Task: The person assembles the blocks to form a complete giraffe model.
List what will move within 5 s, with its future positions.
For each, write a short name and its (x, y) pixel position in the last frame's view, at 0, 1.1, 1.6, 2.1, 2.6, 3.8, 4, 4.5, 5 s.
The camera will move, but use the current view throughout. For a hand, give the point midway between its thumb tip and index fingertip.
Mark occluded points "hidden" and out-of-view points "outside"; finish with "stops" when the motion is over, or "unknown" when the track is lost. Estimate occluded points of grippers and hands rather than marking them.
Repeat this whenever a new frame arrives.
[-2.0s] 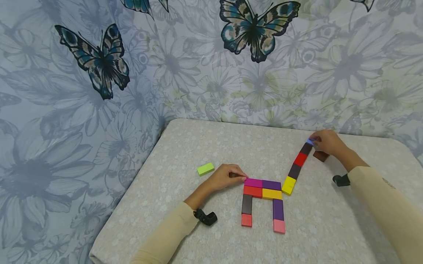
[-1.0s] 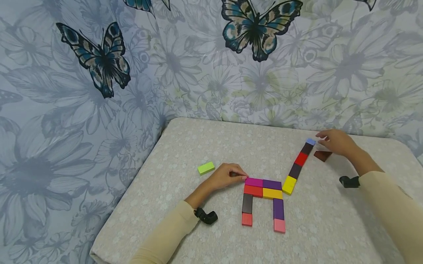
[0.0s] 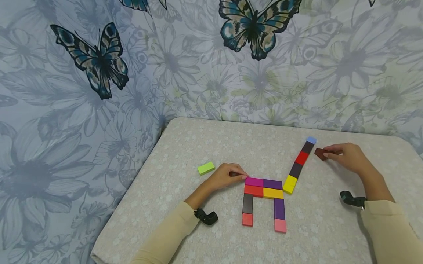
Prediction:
brown wedge block: (321, 154) (326, 153) (326, 151) (326, 152) (327, 146) (324, 143) stops
right hand: (319, 152) (323, 149) (323, 151) (324, 151) (323, 145) stops

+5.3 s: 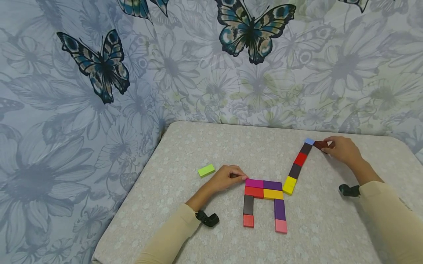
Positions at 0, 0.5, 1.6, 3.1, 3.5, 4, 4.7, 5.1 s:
lime green block: (207, 171) (207, 171) (207, 171) (207, 171) (207, 171) (208, 170) (226, 178) (234, 181)
left hand: (241, 178) (241, 178) (242, 178) (219, 163) (204, 165) (205, 171) (222, 179) (230, 182)
right hand: (319, 146) (319, 145) (294, 173) (286, 184) stops

